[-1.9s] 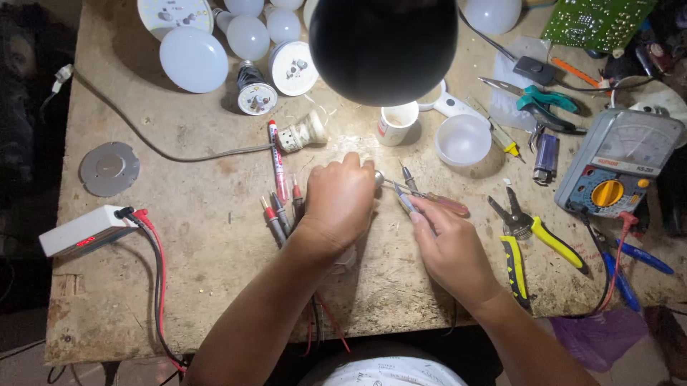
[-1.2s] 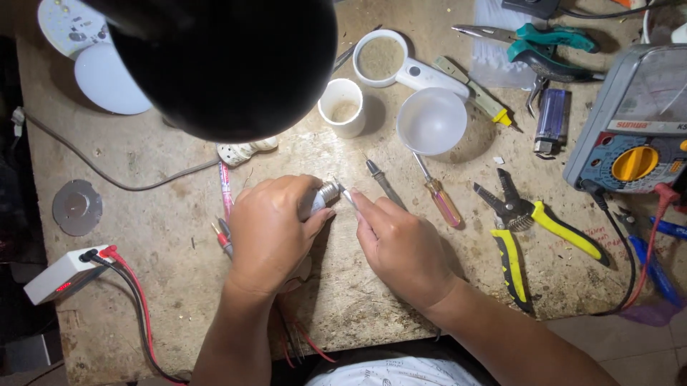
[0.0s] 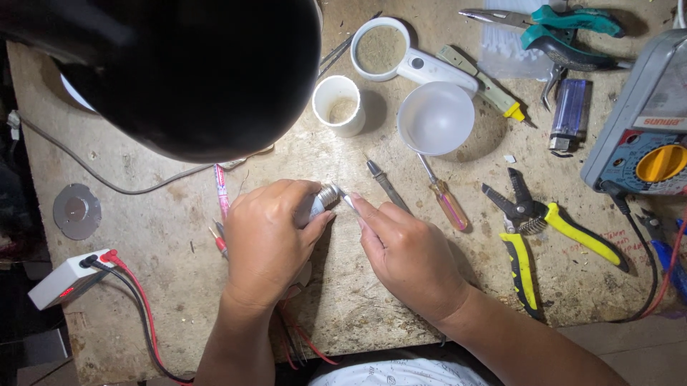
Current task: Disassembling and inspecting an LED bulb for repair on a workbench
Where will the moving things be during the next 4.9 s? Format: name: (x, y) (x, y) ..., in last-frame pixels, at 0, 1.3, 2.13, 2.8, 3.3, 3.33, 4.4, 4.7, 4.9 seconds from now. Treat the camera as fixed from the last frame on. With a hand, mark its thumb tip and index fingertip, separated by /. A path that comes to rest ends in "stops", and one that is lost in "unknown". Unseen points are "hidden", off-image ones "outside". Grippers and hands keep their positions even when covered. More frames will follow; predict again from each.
white LED bulb housing with screw base: (317, 206) (318, 205) (318, 204) (320, 204) (301, 216) (300, 216) (304, 242) (285, 228) (289, 231)
craft knife: (348, 200) (343, 199) (346, 204) (343, 201) (323, 203) (322, 204) (344, 196) (349, 193) (371, 243)
round LED board with wires: hidden hidden hidden hidden hidden hidden (320, 291) (304, 274) (308, 271)
left hand: (326, 216)/(318, 192) (326, 217)/(315, 196) (325, 218)/(314, 198) (326, 215)/(311, 198) (316, 214)/(299, 192) (317, 215)/(299, 192) (322, 224)/(319, 186) (313, 214)/(288, 168) (305, 214)/(297, 166)
right hand: (365, 222)/(350, 199) (360, 221)/(344, 201) (353, 218)/(337, 190) (351, 205)/(334, 189) (328, 203)/(312, 177) (327, 205)/(310, 179) (352, 217)/(318, 187) (358, 203)/(346, 173) (445, 158)/(436, 131)

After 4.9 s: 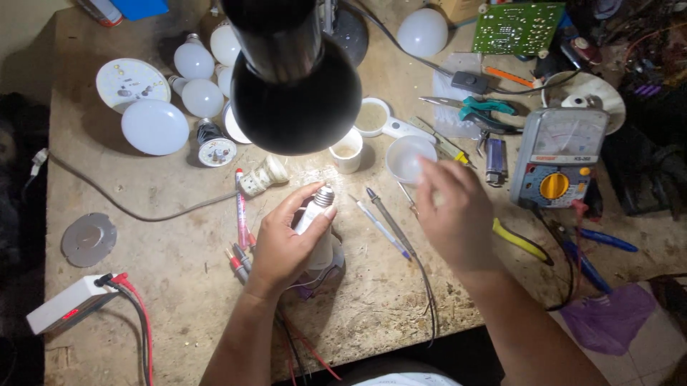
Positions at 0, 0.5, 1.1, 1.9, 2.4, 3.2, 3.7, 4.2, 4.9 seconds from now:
white LED bulb housing with screw base: (317, 228) (317, 239) (315, 244) (321, 248) (324, 248) (329, 253) (327, 253) (319, 228) (304, 228)
yellow-tipped voltage tester screwdriver: (448, 145) (447, 125) (384, 201) (372, 220) (362, 214) (373, 211) (371, 227) (383, 207) (387, 214)
round LED board with wires: (331, 261) (335, 264) (331, 265) (336, 266) (336, 268) (340, 271) (335, 281) (331, 263) (319, 272)
left hand: (332, 213)/(324, 181) (324, 205)/(324, 184) (318, 207)/(330, 186) (333, 213)/(341, 191) (331, 214)/(342, 193) (332, 214)/(346, 194) (321, 203)/(332, 185) (301, 193)/(308, 184) (282, 191)/(280, 190)
right hand: (425, 178)/(418, 160) (456, 151)/(466, 150) (369, 215)/(373, 175) (362, 212)/(344, 213) (362, 207)/(341, 209) (364, 200)/(346, 203) (355, 200)/(340, 206) (373, 204)/(367, 186) (329, 262)/(326, 255)

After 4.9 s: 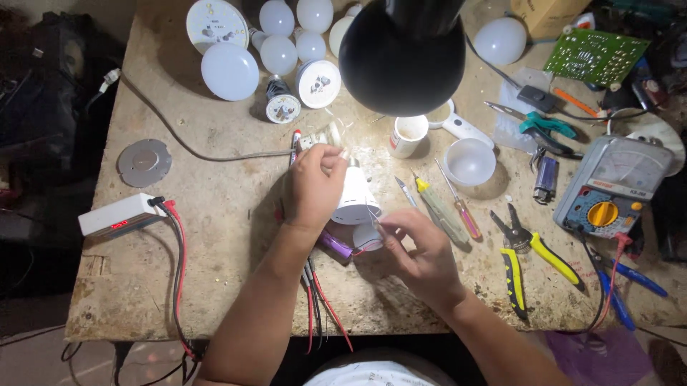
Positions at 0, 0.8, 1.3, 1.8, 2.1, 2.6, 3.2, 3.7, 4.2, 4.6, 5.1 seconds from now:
white LED bulb housing with screw base: (353, 196) (363, 183) (382, 188) (365, 193) (346, 200) (329, 186) stops
yellow-handled wire stripper: (524, 251) (524, 251) (524, 251) (517, 247) (510, 242) (411, 209) (409, 211) (407, 202) (407, 196) (408, 203) (429, 202)
round LED board with wires: (367, 237) (375, 230) (383, 229) (368, 227) (359, 220) stops
left hand: (340, 157)/(337, 156) (396, 197)/(400, 191) (392, 187)/(396, 192) (365, 168)/(364, 164) (354, 157)/(359, 162) (372, 172)/(375, 174) (373, 173)/(375, 174) (373, 171)/(374, 175) (369, 169)/(381, 178) (390, 187)/(363, 203) (383, 177)/(343, 194)
right hand: (378, 230)/(377, 222) (411, 192)/(407, 179) (506, 174)/(497, 179) (503, 278)/(524, 270) (515, 273)/(510, 257) (422, 221)/(391, 225) (412, 222)/(391, 236) (408, 227)/(394, 229) (407, 225)/(407, 189) (409, 231)/(407, 193) (434, 234)/(431, 202)

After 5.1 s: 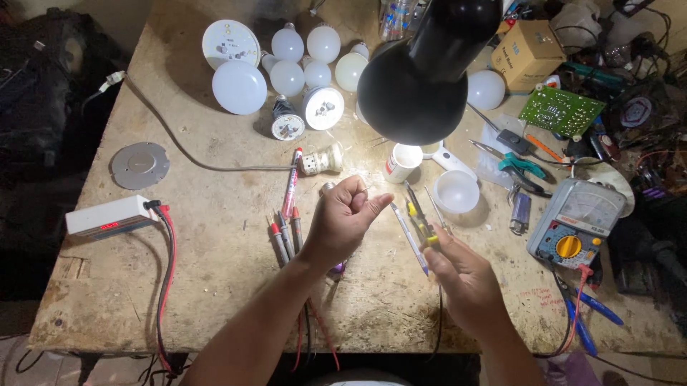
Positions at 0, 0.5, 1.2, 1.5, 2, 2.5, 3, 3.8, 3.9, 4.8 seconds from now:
white LED bulb housing with screw base: (330, 193) (330, 193) (330, 193) (373, 211) (379, 214) (374, 197) (376, 200) (368, 188) (371, 190) (387, 192)
yellow-handled wire stripper: (422, 225) (482, 260) (522, 273) stops
translucent bulb diffuser dome: (456, 192) (481, 214) (492, 230) stops
round LED board with wires: (363, 239) (363, 239) (376, 247) (374, 250) (381, 244) (376, 233) (386, 237) (373, 217) (375, 216) (400, 226)
purple cylindrical battery: (337, 268) (337, 268) (337, 268) (337, 268) (337, 268) (350, 255) (355, 257) (361, 251) stops
left hand: (388, 198)/(350, 210) (383, 207)/(391, 199) (387, 213)/(386, 210) (365, 237)/(377, 185) (366, 238)/(385, 192) (365, 223)/(373, 177) (366, 225)/(372, 178) (363, 218)/(363, 173) (365, 219)/(365, 175) (383, 193)/(379, 176)
right hand: (432, 253)/(426, 224) (466, 255)/(481, 230) (390, 234)/(387, 225) (392, 232)/(395, 219) (391, 241)/(384, 225) (388, 205)/(382, 204) (399, 219)/(395, 215) (377, 198)/(382, 203) (379, 201)/(384, 204) (410, 203)/(404, 208)

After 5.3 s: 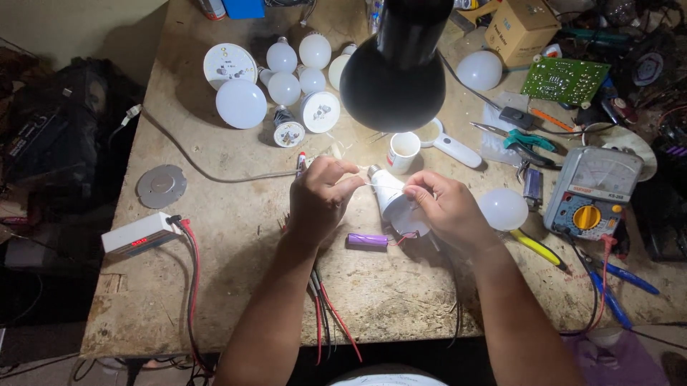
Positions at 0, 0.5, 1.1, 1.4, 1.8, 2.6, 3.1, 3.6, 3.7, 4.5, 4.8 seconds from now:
white LED bulb housing with screw base: (389, 193) (389, 193) (370, 198) (363, 185) (366, 187) (362, 187) (353, 176) (358, 177) (359, 177) (369, 181) (370, 182)
round LED board with wires: (409, 217) (405, 215) (388, 214) (384, 200) (385, 205) (376, 208) (377, 199) (379, 191) (379, 190) (388, 193) (387, 193)
purple cylindrical battery: (367, 241) (367, 241) (367, 241) (358, 230) (362, 233) (359, 235) (359, 226) (362, 225) (361, 226) (367, 224) (367, 224)
left hand: (358, 178)/(358, 188) (364, 175)/(352, 173) (366, 176)/(375, 172) (347, 164)/(365, 172) (353, 164)/(371, 173) (348, 165)/(368, 173) (339, 158)/(354, 161) (345, 158)/(360, 160) (342, 158)/(360, 161) (341, 159)/(348, 160) (340, 160)/(342, 156)
right hand: (406, 188)/(404, 194) (404, 189)/(401, 195) (390, 185)/(384, 186) (389, 187)/(388, 188) (394, 198)/(398, 199) (380, 183)/(382, 188) (361, 172)/(362, 170) (368, 177)/(369, 171) (374, 178)/(375, 177) (379, 175)/(375, 176) (378, 174)/(378, 176)

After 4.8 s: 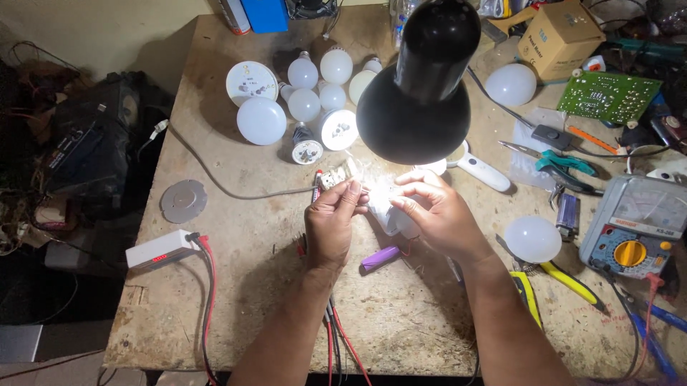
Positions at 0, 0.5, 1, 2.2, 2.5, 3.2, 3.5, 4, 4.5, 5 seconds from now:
white LED bulb housing with screw base: (386, 208) (380, 202) (393, 211) (374, 202) (376, 202) (375, 200) (377, 204) (375, 207) (372, 204) (369, 198)
round LED board with wires: (404, 221) (401, 219) (406, 218) (390, 207) (389, 205) (389, 202) (388, 209) stops
left hand: (356, 184)/(358, 179) (344, 181)/(350, 175) (388, 198)/(377, 178) (344, 177)/(345, 182) (344, 177)/(347, 181) (350, 178)/(349, 179) (364, 183)/(361, 182) (357, 180)/(352, 180) (352, 180)/(346, 181) (379, 225)/(366, 176)
right hand: (395, 200)/(395, 202) (393, 204)/(394, 197) (401, 196)/(402, 190) (387, 201)/(382, 192) (397, 204)/(382, 195) (387, 203)/(385, 193) (382, 197)/(383, 194) (386, 200)/(384, 199) (389, 206)/(388, 206) (393, 197)/(393, 193)

